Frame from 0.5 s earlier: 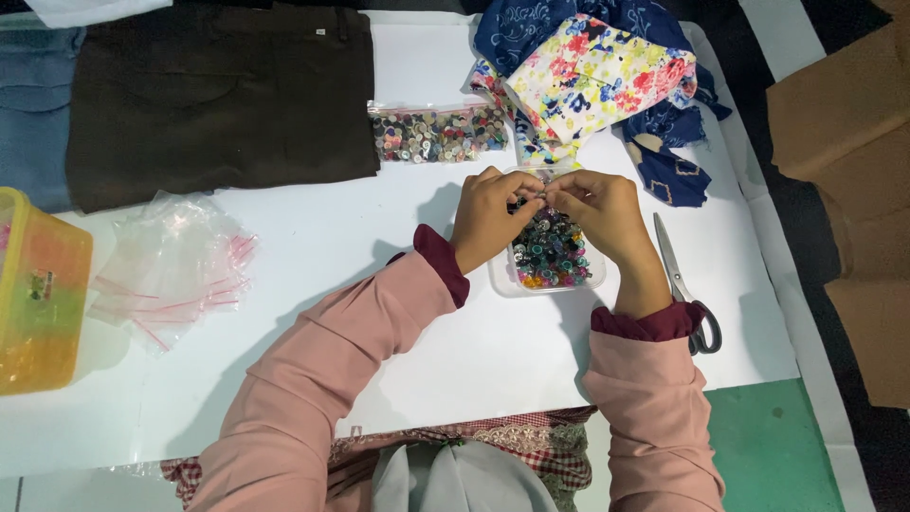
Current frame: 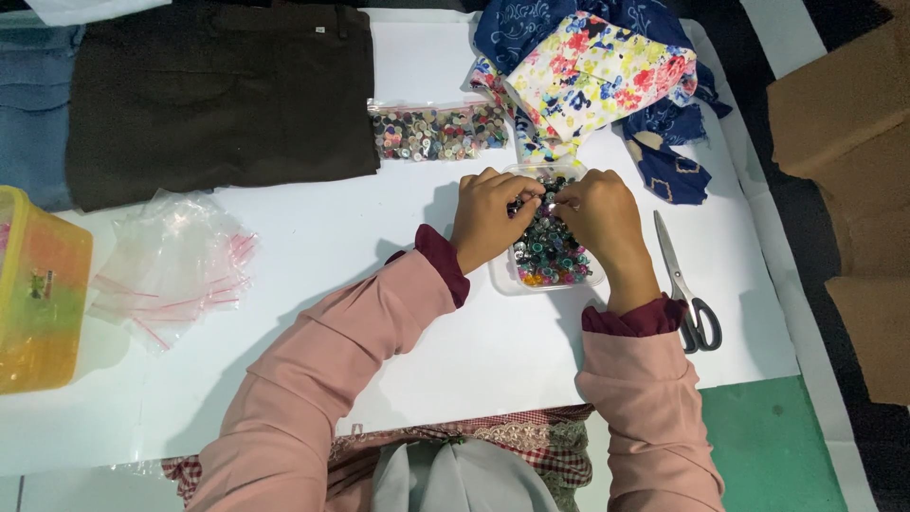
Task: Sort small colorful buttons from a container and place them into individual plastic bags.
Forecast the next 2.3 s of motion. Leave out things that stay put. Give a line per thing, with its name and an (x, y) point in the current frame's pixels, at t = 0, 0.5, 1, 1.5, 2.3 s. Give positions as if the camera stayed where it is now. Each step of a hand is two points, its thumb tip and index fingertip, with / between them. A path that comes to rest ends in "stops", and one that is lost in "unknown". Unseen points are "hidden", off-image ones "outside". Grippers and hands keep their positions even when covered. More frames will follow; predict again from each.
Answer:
small shiny button: (550, 202) (494, 211) (432, 220) (416, 207) (409, 209)
left hand: (533, 203)/(541, 194) (508, 202)/(519, 190) (412, 207)/(423, 206) (405, 209)/(412, 203) (496, 203)/(504, 193)
right hand: (561, 209)/(558, 199) (556, 204)/(555, 195) (444, 230)/(438, 224) (435, 209)/(425, 202) (547, 178)/(538, 170)

